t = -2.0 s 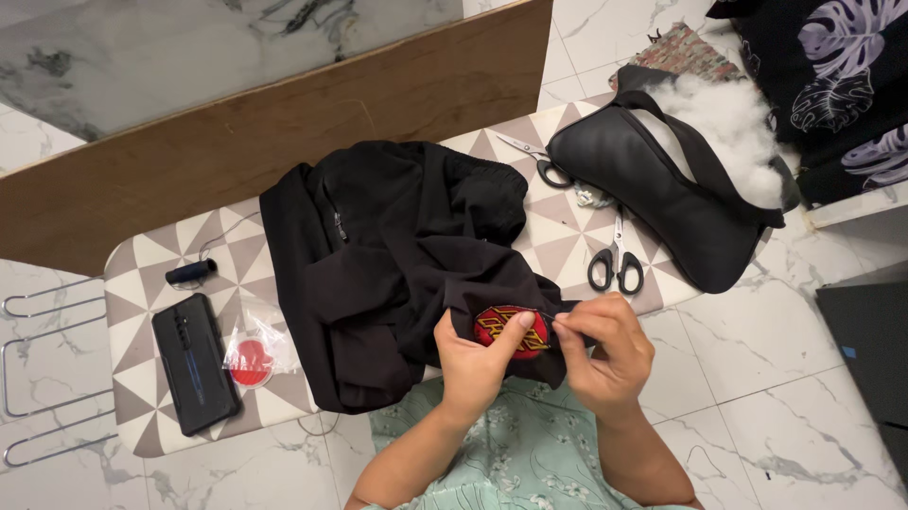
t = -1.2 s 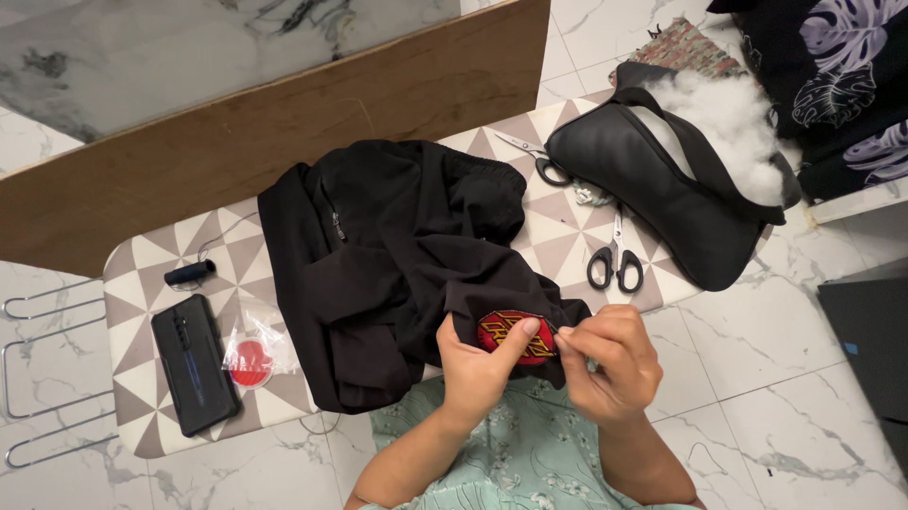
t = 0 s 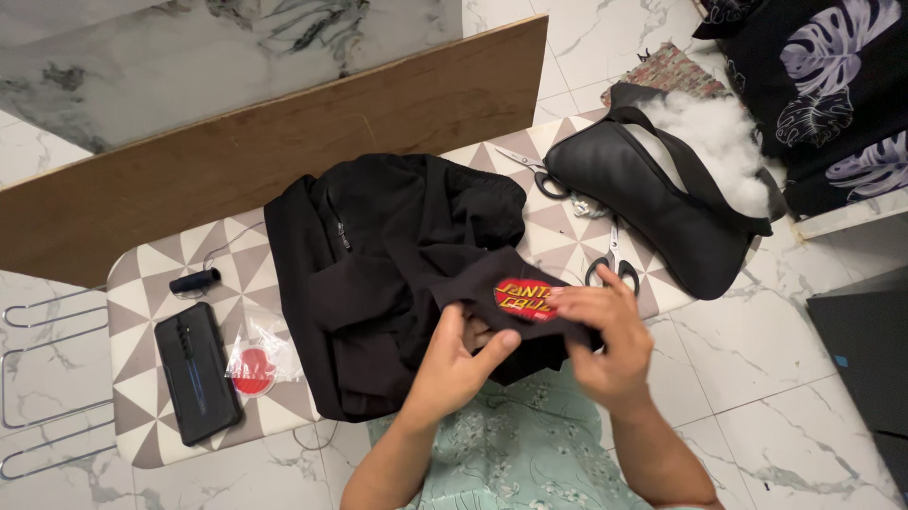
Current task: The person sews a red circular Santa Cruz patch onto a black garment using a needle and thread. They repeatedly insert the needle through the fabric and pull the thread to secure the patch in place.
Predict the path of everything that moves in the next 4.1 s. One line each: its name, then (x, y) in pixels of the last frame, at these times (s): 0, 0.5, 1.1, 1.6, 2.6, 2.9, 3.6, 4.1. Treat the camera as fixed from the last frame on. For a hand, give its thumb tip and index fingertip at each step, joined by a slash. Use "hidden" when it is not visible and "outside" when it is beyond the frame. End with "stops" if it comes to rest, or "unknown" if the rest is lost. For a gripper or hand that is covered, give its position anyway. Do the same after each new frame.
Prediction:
sewing needle with dark thread: hidden hidden hidden hidden hidden (542, 318) (757, 424) (783, 467)
left hand: (514, 335)/(496, 288) (472, 318)/(482, 284) (491, 318)/(483, 273) (489, 308)/(484, 267) (534, 305)/(527, 275) (538, 319)/(519, 248) (509, 250)/(465, 195) (497, 202)/(448, 161)
right hand: (570, 321)/(567, 313) (602, 255)/(603, 247) (601, 257)/(604, 253) (595, 262)/(597, 257) (548, 326)/(557, 309) (542, 321)/(550, 318) (792, 425)/(756, 416) (811, 471)/(803, 461)

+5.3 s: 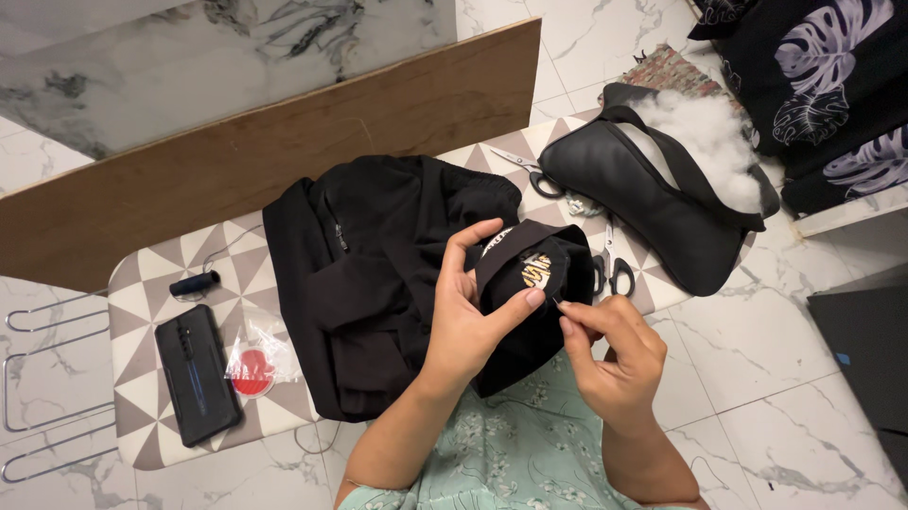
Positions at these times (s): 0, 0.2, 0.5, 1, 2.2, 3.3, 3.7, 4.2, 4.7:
sewing needle with dark thread: (558, 303) (558, 303) (561, 302) (564, 302) (570, 304) (648, 325) (571, 303) (574, 350) (620, 393)
left hand: (541, 294)/(501, 223) (542, 294)/(502, 223) (544, 294)/(506, 223) (546, 296)/(509, 225) (556, 296)/(519, 228) (545, 287)/(509, 216) (546, 282)/(505, 212) (539, 267)/(544, 254) (517, 228)/(511, 208)
right hand: (565, 317)/(570, 304) (566, 317)/(571, 304) (567, 317)/(572, 304) (573, 318)/(576, 305) (569, 316)/(590, 303) (671, 328)/(685, 324) (584, 303)/(592, 300) (577, 356)/(591, 348) (634, 394)/(644, 390)

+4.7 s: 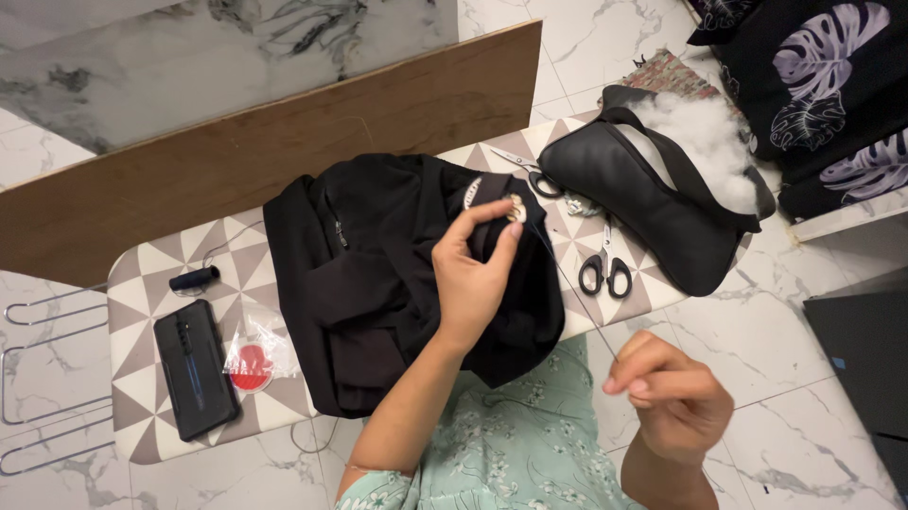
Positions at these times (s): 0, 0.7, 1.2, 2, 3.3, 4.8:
sewing needle with dark thread: (619, 388) (559, 494) (544, 400) (525, 284) hidden (563, 291)
left hand: (516, 225)/(510, 205) (494, 190)/(480, 169) (511, 238)/(505, 206) (527, 251)/(517, 220) (536, 267)/(523, 231) (546, 288)/(536, 246)
right hand: (633, 389)/(642, 385) (567, 496)/(573, 489) (570, 316)/(571, 298) (530, 288)/(535, 293) (562, 304)/(562, 284) (572, 297)/(580, 294)

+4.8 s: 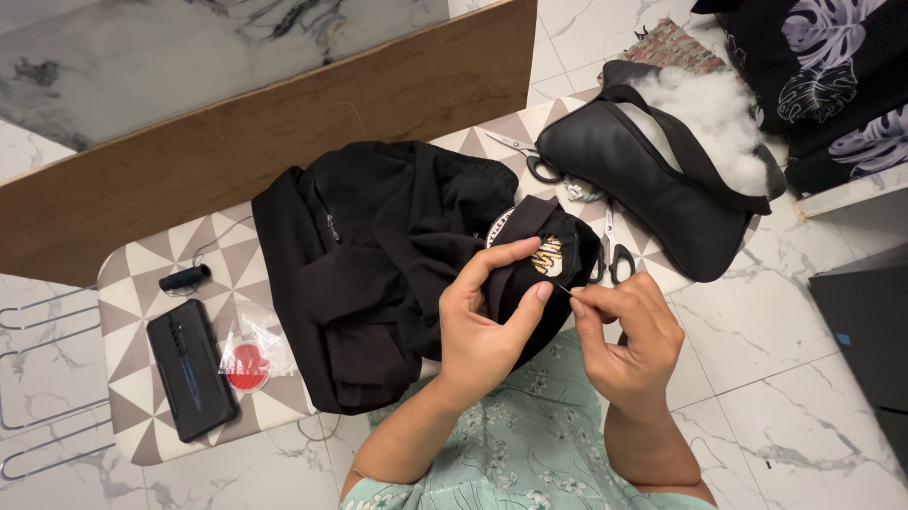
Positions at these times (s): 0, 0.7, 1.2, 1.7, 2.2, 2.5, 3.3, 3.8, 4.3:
right hand: (575, 294)/(583, 292) (577, 297)/(583, 293) (565, 284)/(564, 278) (567, 291)/(564, 278) (577, 299)/(598, 299) (587, 295)/(597, 296) (554, 276)/(566, 284) (543, 268)/(553, 273) (567, 280)/(577, 286)

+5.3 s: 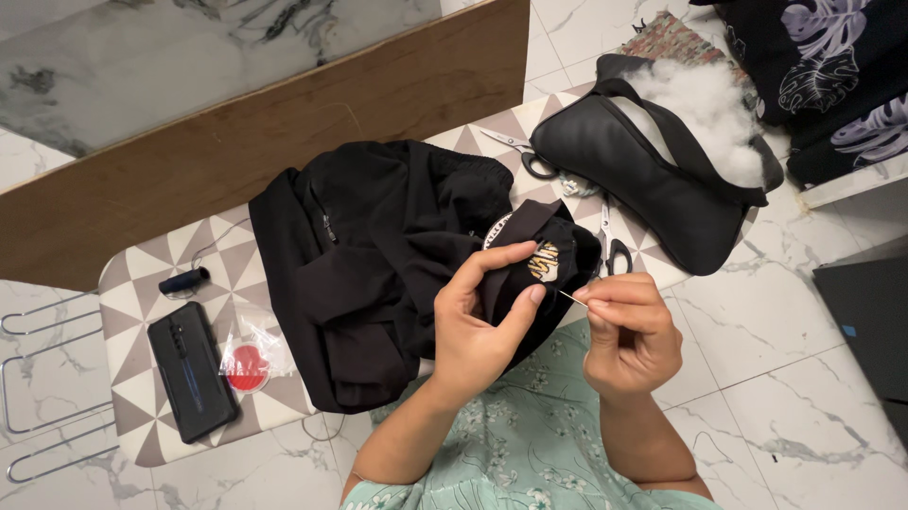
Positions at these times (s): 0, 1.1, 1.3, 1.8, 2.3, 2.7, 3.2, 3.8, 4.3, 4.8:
sewing needle with dark thread: (572, 297) (560, 298) (557, 302) (562, 332) hidden hidden hidden hidden hidden hidden
left hand: (541, 291)/(531, 248) (538, 292)/(538, 254) (538, 293)/(542, 257) (545, 308)/(550, 280) (525, 369)/(535, 381) (523, 401)/(521, 414) (522, 407)/(527, 404) (526, 400)/(536, 399) stops
right hand: (588, 302)/(603, 305) (572, 299)/(584, 304) (560, 300)/(576, 307) (631, 300)/(626, 241) (596, 390)/(595, 374) (593, 411)/(585, 393) (576, 389)/(584, 361) (547, 349)/(553, 340) (554, 348)/(560, 337) (595, 433)/(586, 366)

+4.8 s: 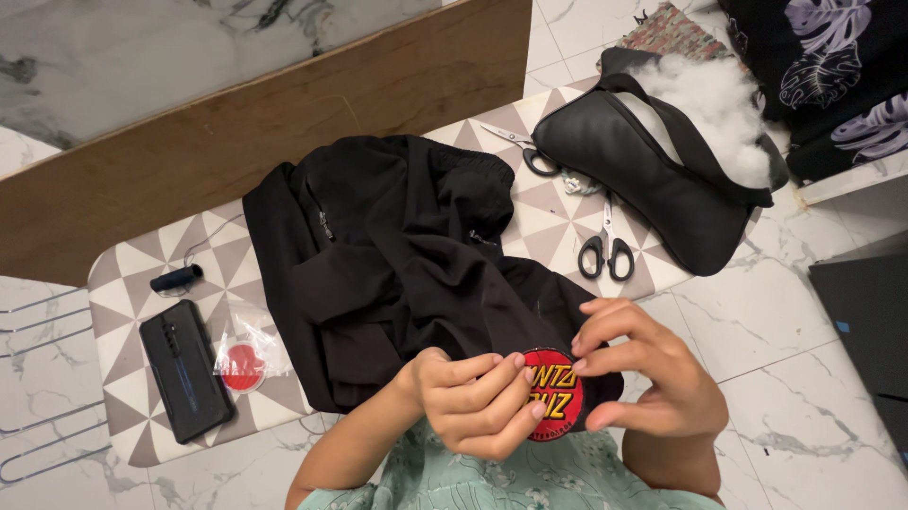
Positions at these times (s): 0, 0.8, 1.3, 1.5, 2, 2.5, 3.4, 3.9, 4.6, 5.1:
sewing needle with dark thread: hidden hidden hidden hidden hidden (549, 335) (573, 323) (566, 324) stops
left hand: (525, 401)/(530, 404) (526, 410)/(529, 408) (528, 396)/(529, 395) (531, 374)/(534, 374) (529, 321)/(521, 275) (537, 321)/(518, 250) (540, 310)/(514, 236) (543, 313)/(515, 235) (543, 312)/(515, 236) (546, 321)/(505, 229)
right hand: (595, 436)/(586, 368) (589, 404)/(581, 356) (586, 453)/(584, 372) (568, 406)/(568, 379) (587, 304)/(609, 306) (550, 334)/(559, 328) (599, 325)/(619, 325) (591, 328)/(610, 323) (588, 323)/(607, 323) (575, 328)/(598, 328)

